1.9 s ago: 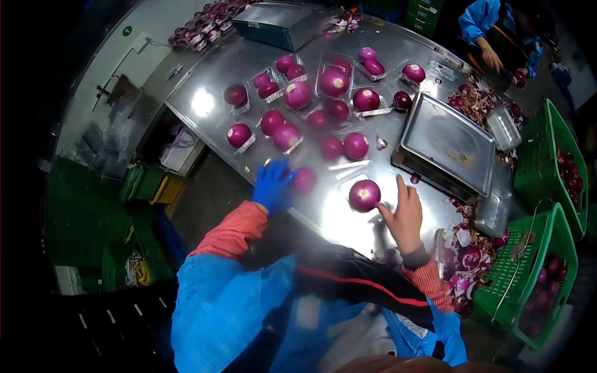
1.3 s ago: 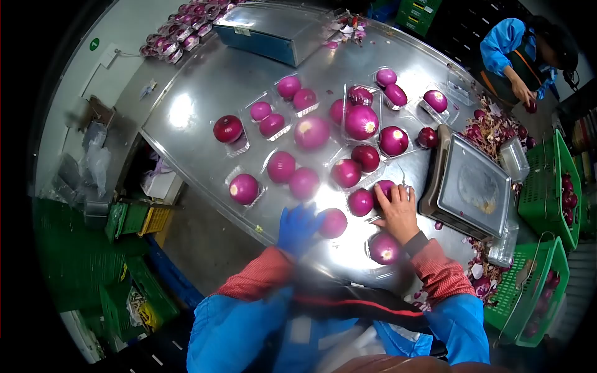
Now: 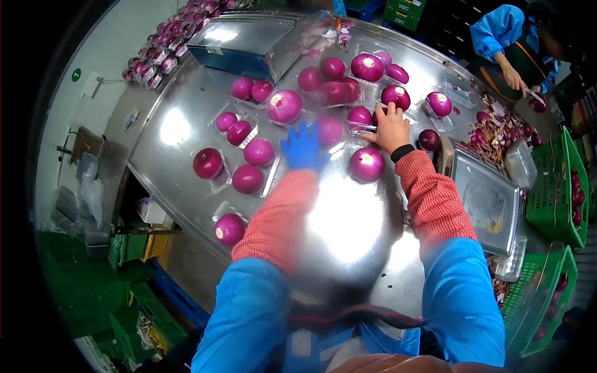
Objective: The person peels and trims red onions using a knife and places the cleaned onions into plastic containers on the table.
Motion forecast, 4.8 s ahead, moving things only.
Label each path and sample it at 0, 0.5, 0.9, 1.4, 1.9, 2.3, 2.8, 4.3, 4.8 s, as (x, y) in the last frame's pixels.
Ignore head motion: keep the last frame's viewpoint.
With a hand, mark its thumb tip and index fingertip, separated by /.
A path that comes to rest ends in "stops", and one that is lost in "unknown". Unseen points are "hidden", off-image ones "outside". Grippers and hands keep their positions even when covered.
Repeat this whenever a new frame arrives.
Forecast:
clear tray with two small red onions: (368, 118) (378, 128) stops
clear tray with one large red onion: (367, 164) (372, 179) stops
clear plastic tray: hidden hidden hidden hidden (507, 247) (474, 288) (438, 288) stops
left hand: (328, 154)/(314, 124) (341, 226)/(333, 204) (427, 290)/(424, 291) (501, 283)/(501, 273) (508, 276)/(507, 267) (480, 317)/(477, 311) (511, 321)/(526, 303) unknown
right hand: (367, 136)/(380, 105) (381, 229)/(392, 208) (457, 313)/(472, 308) (465, 325)/(468, 322) (460, 343)/(467, 338) (457, 352)/(464, 347) (447, 350)/(451, 344) (448, 350)/(450, 342) (479, 349)/(480, 342)

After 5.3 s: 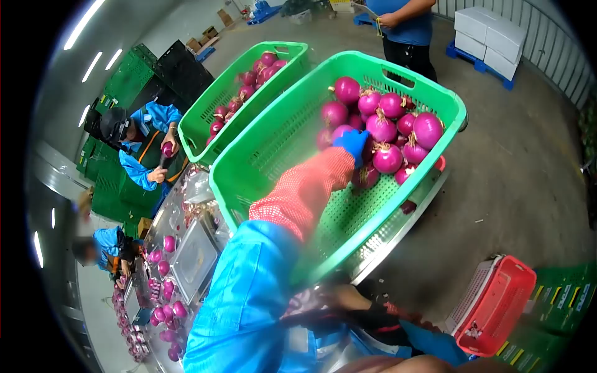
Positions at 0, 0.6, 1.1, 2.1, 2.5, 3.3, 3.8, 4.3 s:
small knife: hidden hidden (286, 299) (246, 307) (248, 305) (252, 300) (253, 317) (249, 325)
dark red onion: (354, 149) (286, 138) (243, 307) (242, 318) (244, 317) (237, 316) (240, 324) (236, 318)
left hand: (365, 161)/(366, 139) (292, 157)/(287, 118) (245, 317)/(241, 291) (254, 330)/(234, 304) (252, 323)/(242, 308) (233, 325)/(237, 301) (236, 333)/(244, 310) (228, 324)/(237, 303)
right hand: (324, 300)/(319, 294) (317, 309)/(310, 300) (287, 308)/(286, 304) (251, 321)/(250, 305) (252, 334)/(254, 329) (255, 311)/(258, 313) (268, 318)/(255, 310) (245, 325)/(240, 311)

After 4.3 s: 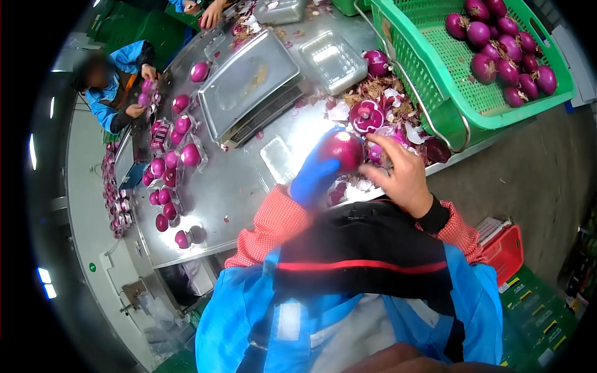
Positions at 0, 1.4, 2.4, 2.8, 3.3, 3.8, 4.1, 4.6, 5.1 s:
small knife: (377, 165) (369, 176) hidden hidden hidden hidden hidden (404, 135) (356, 135)
dark red onion: (342, 152) hidden hidden hidden hidden hidden hidden (268, 151) (268, 151)
red onion: hidden hidden (521, 44) (521, 50) (529, 45) (538, 41) hidden (357, 105) (339, 136)
left hand: (336, 158)/(343, 131) (301, 74)/(297, 55) (530, 56)/(529, 35) (523, 38)/(515, 14) (527, 56)/(531, 36) (537, 53)/(536, 35) unknown
right hand: (366, 165)/(371, 139) (370, 198)/(369, 190) (465, 175)/(452, 168) (436, 173)/(424, 158) (441, 171)/(432, 162) (450, 168)/(440, 164) (436, 172)/(426, 167) (401, 149)/(398, 146) (372, 145)/(378, 143)

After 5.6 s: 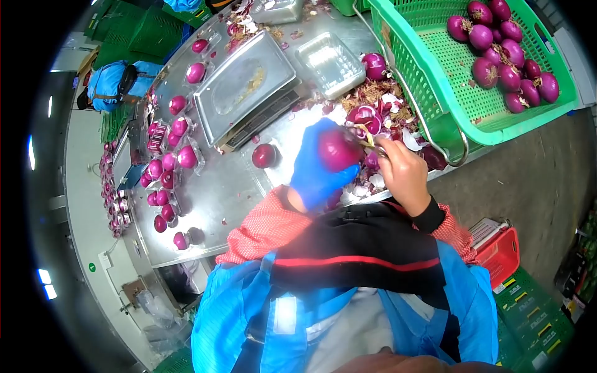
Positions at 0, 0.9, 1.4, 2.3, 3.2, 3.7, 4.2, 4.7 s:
small knife: (368, 145) (359, 130) (369, 136) (370, 131) (301, 170) (299, 177) (336, 162) hidden
clear plastic tray: (269, 167) (269, 167) (269, 167) (269, 167) (267, 168) (188, 198) stops
dark red onion: (264, 156) (264, 156) (264, 156) (264, 156) (257, 158) (179, 199) stops
red onion: (340, 149) (339, 156) (330, 150) (305, 169) (260, 182) (191, 199) stops
clear plastic tray: hidden hidden hidden hidden hidden hidden (304, 68) (326, 63)
left hand: (357, 168)/(333, 124) (314, 132)/(342, 133) (334, 162)/(328, 130) (324, 182)/(309, 145) (265, 185)/(259, 182) (198, 211)/(197, 209) (298, 112)/(295, 96) (356, 91)/(353, 80)
right hand: (379, 158)/(381, 139) (355, 152)/(357, 134) (369, 146)/(373, 130) (369, 146)/(373, 136) (310, 181)/(311, 174) (307, 189)/(312, 183) (333, 172)/(335, 171) (388, 157)/(388, 159)

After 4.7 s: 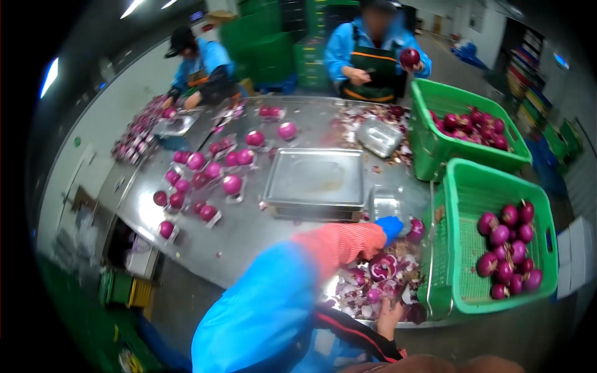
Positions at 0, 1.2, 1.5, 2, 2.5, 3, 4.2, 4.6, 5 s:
small knife: hidden hidden (398, 307) hidden hidden hidden (383, 294) (390, 293) (384, 288)
clear plastic tray: (387, 209) (319, 255) stops
large red onion: (487, 264) (487, 264) (487, 264) (485, 263) (487, 260) (519, 249) (363, 289) (365, 276) (366, 284)
left hand: (392, 241)/(395, 232) (388, 250)/(402, 222) (502, 271)/(520, 264) (486, 270)/(491, 265) (485, 269)/(495, 253) (531, 246)/(525, 245) (367, 269)/(381, 280) (366, 287)/(373, 255) (371, 282)/(379, 280)
right hand: (385, 298)/(383, 299) (375, 307)/(377, 304) (393, 313)/(398, 306) (411, 318)/(410, 315) (409, 318)/(405, 315) (407, 321)/(410, 316) (393, 307)/(402, 288) (390, 305)/(404, 291) (364, 299)/(390, 278)

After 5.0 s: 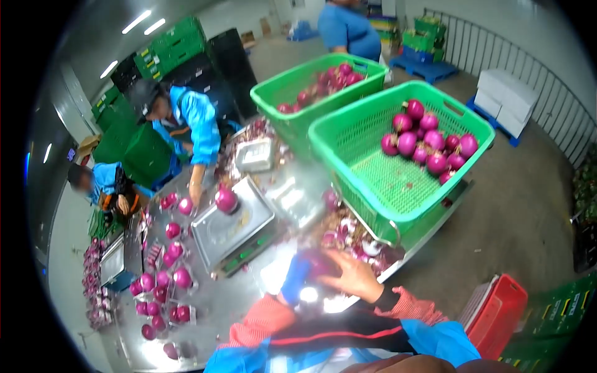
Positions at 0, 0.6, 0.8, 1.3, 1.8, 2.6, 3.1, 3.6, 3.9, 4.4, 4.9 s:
small knife: (333, 259) (327, 260) (337, 269) (333, 250) (324, 276) (325, 271) (336, 263) (339, 273) (326, 270) (307, 292) (319, 293)
clear plastic tray: (278, 273) (278, 273) (278, 273) (278, 273) (278, 273) (278, 273) (278, 273) (278, 273) (270, 295) (230, 305) (226, 311)
large red onion: (317, 268) (313, 283) (309, 278) (318, 285) (313, 284) (312, 282) (281, 258) (228, 227) stops
left hand: (310, 263)/(319, 256) (310, 281)/(321, 266) (293, 271)/(309, 265) (302, 274)/(313, 266) (298, 272)/(313, 264) (316, 288)/(307, 259) (289, 266)/(273, 240) (238, 234)/(224, 213) (266, 292)/(249, 286) (228, 315)/(217, 308) (207, 251)/(187, 239)
right hand: (322, 279)/(326, 249) (332, 279)/(326, 276) (329, 283)/(333, 270) (325, 262)/(327, 258) (340, 277)/(340, 271) (324, 267)/(331, 261) (328, 267)/(333, 263) (337, 282)/(339, 277) (327, 284)/(331, 282) (309, 303)/(312, 300) (318, 303)/(324, 301)

